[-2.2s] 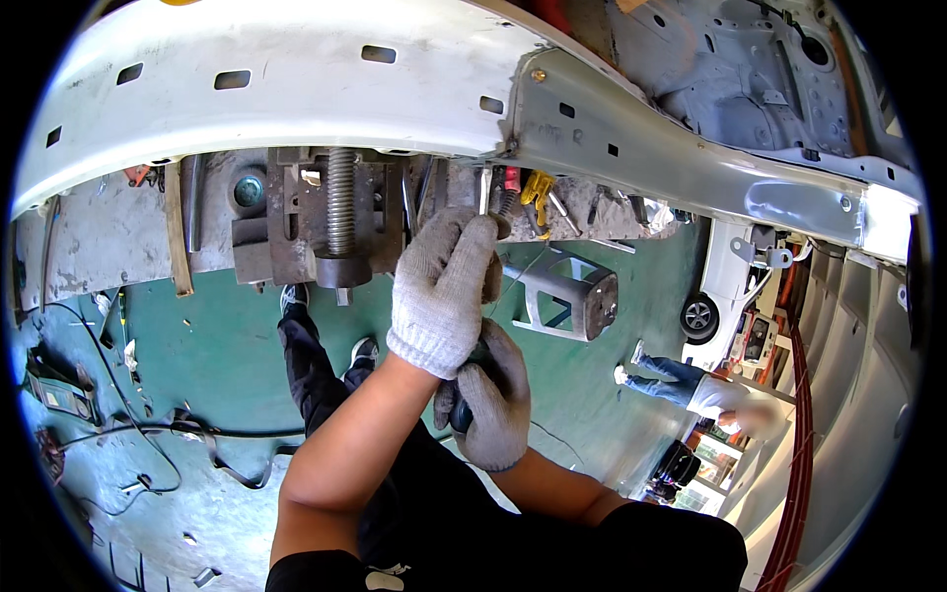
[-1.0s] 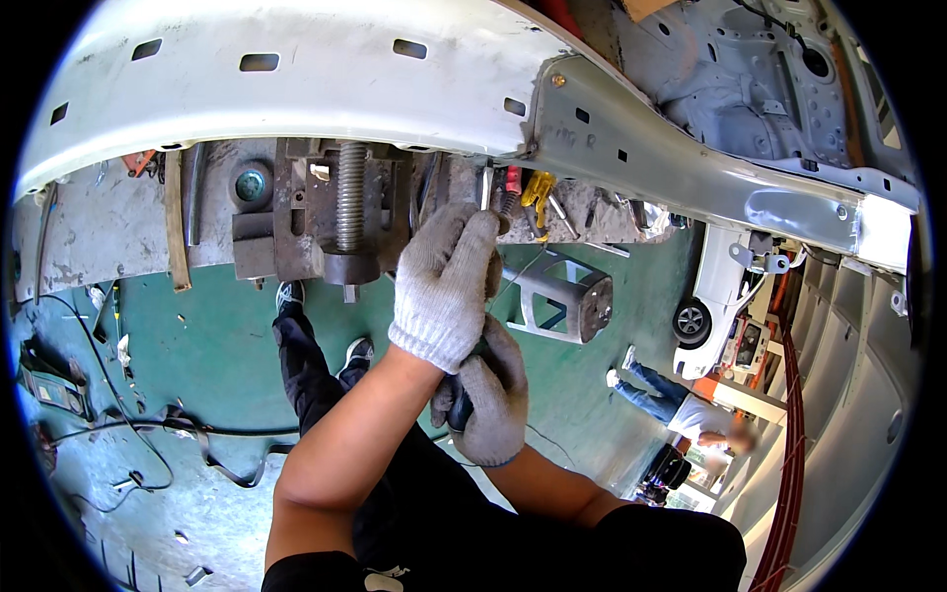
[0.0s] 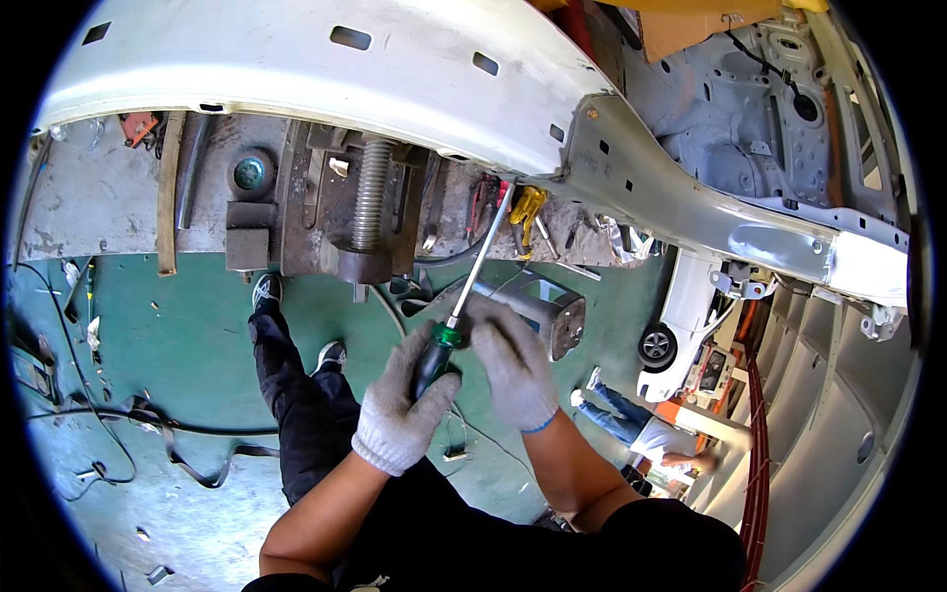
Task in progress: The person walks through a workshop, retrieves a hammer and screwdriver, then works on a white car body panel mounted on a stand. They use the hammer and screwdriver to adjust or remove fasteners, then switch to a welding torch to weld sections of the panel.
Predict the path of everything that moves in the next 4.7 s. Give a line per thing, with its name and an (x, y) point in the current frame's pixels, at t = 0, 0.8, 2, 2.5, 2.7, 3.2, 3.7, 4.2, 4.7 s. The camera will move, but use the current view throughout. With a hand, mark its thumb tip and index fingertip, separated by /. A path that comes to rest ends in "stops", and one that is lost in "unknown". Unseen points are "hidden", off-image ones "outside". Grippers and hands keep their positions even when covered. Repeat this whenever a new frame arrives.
green-handled screwdriver: (460, 303) (366, 298) (363, 371) (433, 273) (439, 237) (454, 197) (474, 163) (486, 157) (486, 158)
hammer: (428, 192) (419, 216) (492, 292) (580, 264) (544, 280) (564, 268) (566, 265) (562, 259) (568, 263)
left hand: (453, 384)/(422, 334) (379, 379)/(367, 355) (387, 427)/(377, 412) (440, 331)/(433, 319) (448, 290)/(437, 274) (456, 226)/(435, 193) (470, 187)/(448, 152) (497, 166)/(474, 156) (489, 152)/(476, 149)
right hand: (471, 325)/(461, 300) (389, 267)/(402, 259) (511, 350)/(514, 345) (602, 317)/(612, 302) (554, 314)/(567, 297) (559, 292)/(567, 276) (563, 285)/(571, 269) stops

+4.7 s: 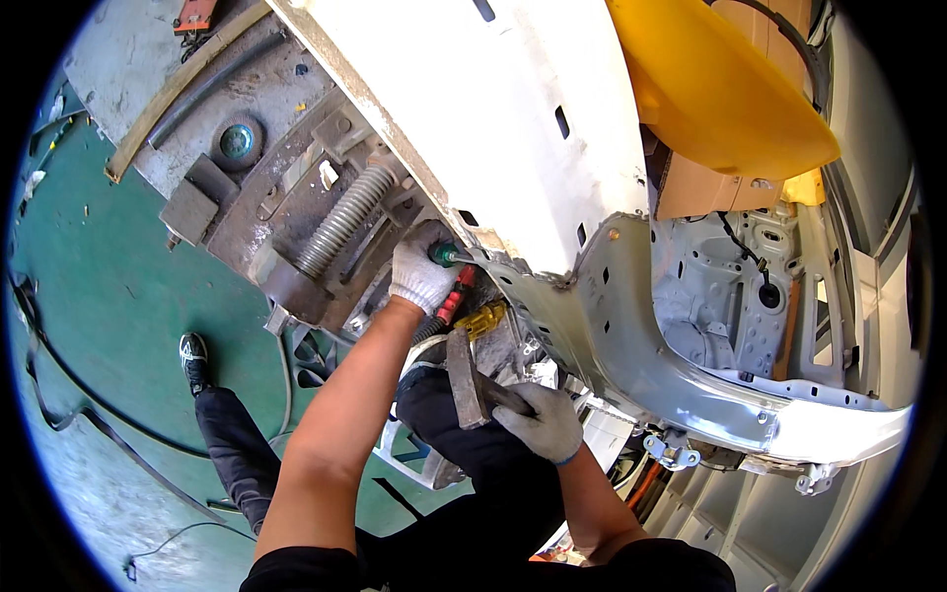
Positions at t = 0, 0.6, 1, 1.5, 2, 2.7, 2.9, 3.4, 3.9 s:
hammer: (499, 394) (555, 388) (576, 373) (594, 358) (566, 408) (583, 340) (592, 338) (584, 351) (555, 389)
right hand: (494, 416)/(504, 395) (628, 431)/(630, 376) (656, 405)/(663, 352) (665, 401)/(666, 344) (658, 408)/(659, 336) (654, 383)/(663, 320) (654, 380)/(661, 314) (647, 388)/(658, 326) (637, 399)/(657, 348)

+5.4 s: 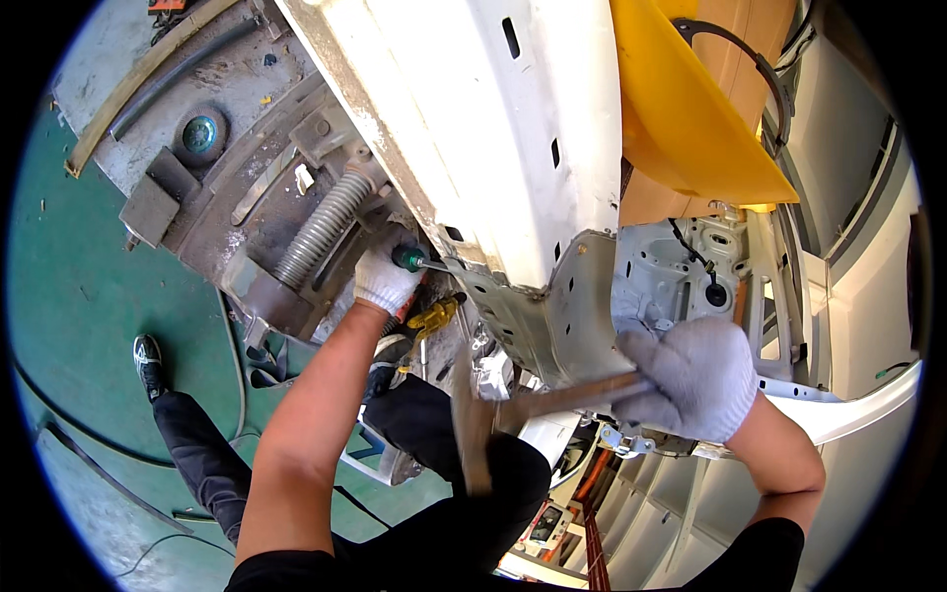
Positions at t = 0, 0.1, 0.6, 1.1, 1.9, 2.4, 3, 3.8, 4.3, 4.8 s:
green-handled screwdriver: (425, 262) (425, 263) (425, 260) (427, 262) (430, 263) (430, 261) (427, 263) (428, 263) (435, 255) (307, 363)
hammer: (555, 401) (563, 385) (562, 416) (563, 387) (579, 361) (578, 352) (563, 390) (587, 360) (601, 357) (409, 401)
left hand: (421, 248)/(411, 246) (421, 248)/(409, 247) (421, 249)/(410, 244) (421, 247)/(410, 245) (418, 256)/(411, 244) (418, 254)/(411, 245) (420, 253)/(411, 246) (419, 253)/(407, 248) (421, 257)/(406, 250) (307, 392)/(292, 385)
right hand: (616, 407)/(637, 342) (621, 408)/(640, 342) (624, 398)/(648, 340) (622, 392)/(650, 338) (626, 380)/(663, 344) (622, 392)/(665, 358) (616, 393)/(662, 357) (625, 382)/(655, 357) (610, 388)/(616, 359) (429, 433)/(431, 427)

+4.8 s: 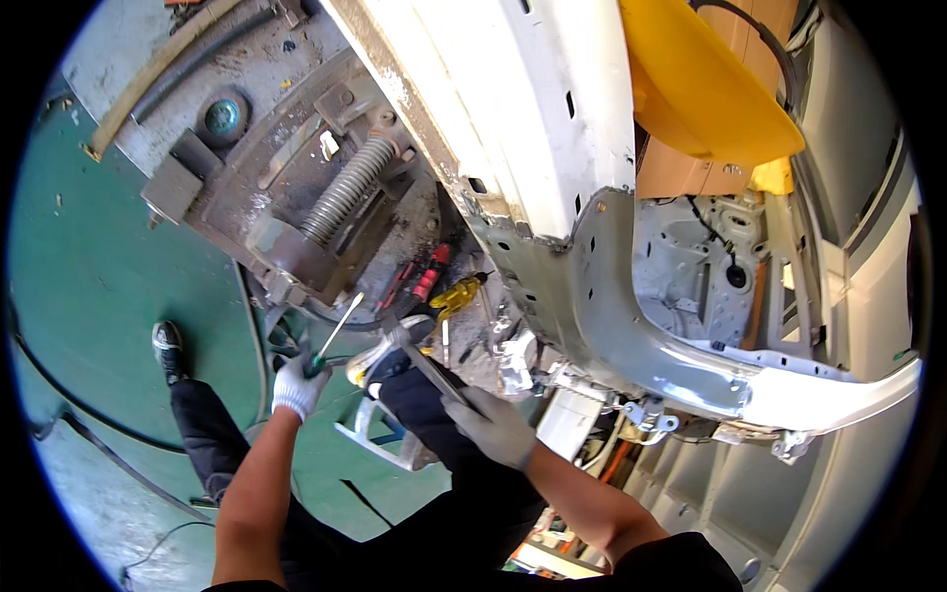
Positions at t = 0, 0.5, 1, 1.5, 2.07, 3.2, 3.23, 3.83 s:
green-handled screwdriver: (329, 343) (191, 410) (202, 370) (326, 330) (389, 353) (399, 358) (398, 356) (393, 351)
hammer: (431, 371) (357, 253) (335, 260) stops
left hand: (328, 371)/(313, 366) (203, 450)/(197, 453) (215, 439)/(202, 419) (38, 327)/(42, 277) unknown
right hand: (450, 408)/(453, 403) (320, 278)/(327, 282) (245, 381)/(243, 385) (290, 399)/(280, 390) (356, 437)/(358, 381) (370, 430)/(372, 385) (371, 430)/(374, 385) (359, 422)/(370, 379)

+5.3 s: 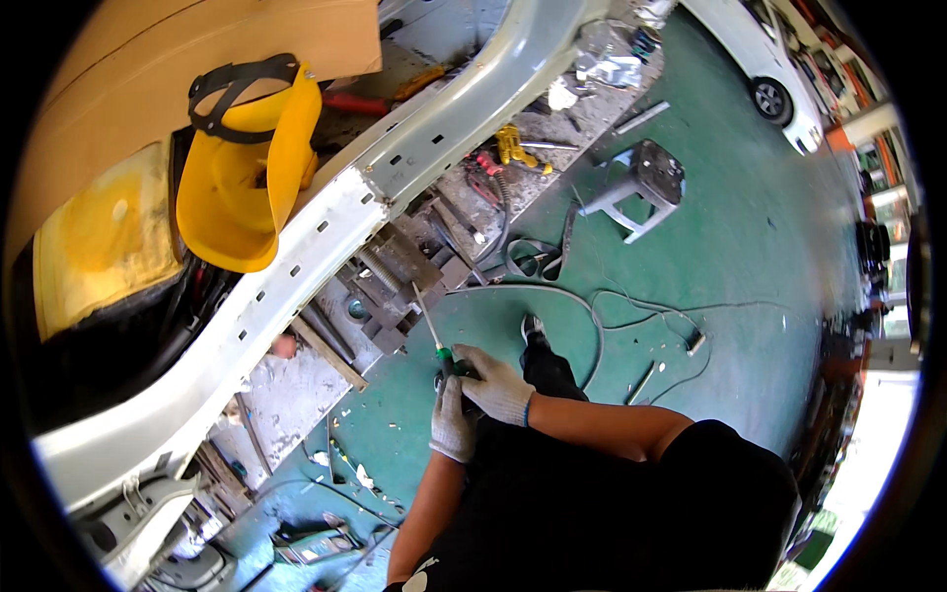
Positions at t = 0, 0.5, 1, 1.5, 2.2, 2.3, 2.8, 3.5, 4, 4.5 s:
green-handled screwdriver: (436, 339) (468, 379) (492, 385) (494, 378) (468, 443) (473, 438) (504, 305) (458, 252) (471, 256) (509, 249)
red and black welding torch: (485, 161) (485, 161) (492, 179) (515, 298) (445, 515) (442, 507) (314, 509) (342, 478) (413, 404) (411, 380)
left hand: (459, 383)/(460, 370) (514, 402)/(510, 400) (540, 408)/(538, 407) (527, 419)/(524, 404) (508, 465)/(495, 454) (507, 465)/(491, 452) (382, 484)/(315, 488) (401, 477)/(374, 465) (435, 437)/(412, 406) (422, 418)/(407, 379)
right hand: (460, 378)/(457, 348) (492, 213)/(498, 210) (494, 213)/(494, 215) (536, 340)/(525, 350) (501, 478)/(487, 472) (497, 468)/(484, 465) (533, 334)/(521, 323) (484, 289)/(485, 256) (494, 299)/(502, 270) (515, 304)/(526, 266)

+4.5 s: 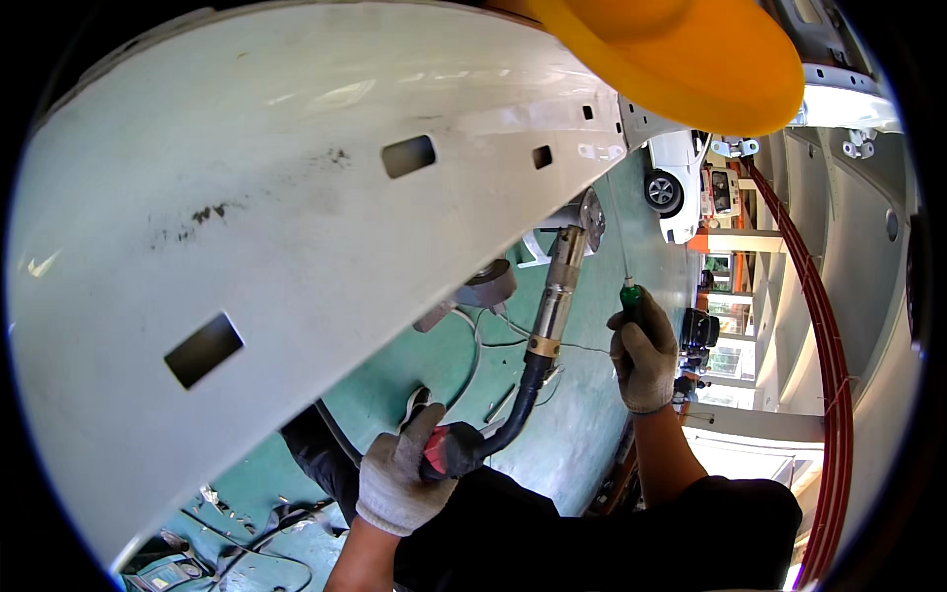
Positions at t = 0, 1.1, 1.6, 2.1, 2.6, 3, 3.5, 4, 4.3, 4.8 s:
green-handled screwdriver: (626, 266) (603, 261) (606, 264) (615, 266) (613, 267) (613, 266) (612, 266) (619, 266) (619, 264) (611, 251)
red and black welding torch: (511, 422) (454, 377) (451, 348) (451, 343) (468, 335) (474, 334) (459, 335) (466, 333) (471, 322) (492, 292)
left hand: (449, 465)/(435, 410) (455, 430)/(425, 390) (483, 400)/(456, 356) (486, 393)/(455, 352) (497, 377)/(481, 354) (503, 376)/(488, 351) (495, 382)/(474, 348) (498, 382)/(482, 351) (498, 372)/(486, 346) (501, 356)/(492, 336)
right hand: (628, 328)/(631, 290) (610, 317)/(625, 283) (612, 321)/(630, 285) (621, 323)/(635, 285) (619, 324)/(633, 285) (619, 324)/(631, 285) (620, 325)/(630, 286) (629, 323)/(634, 288) (630, 318)/(636, 285) (622, 307)/(627, 273)

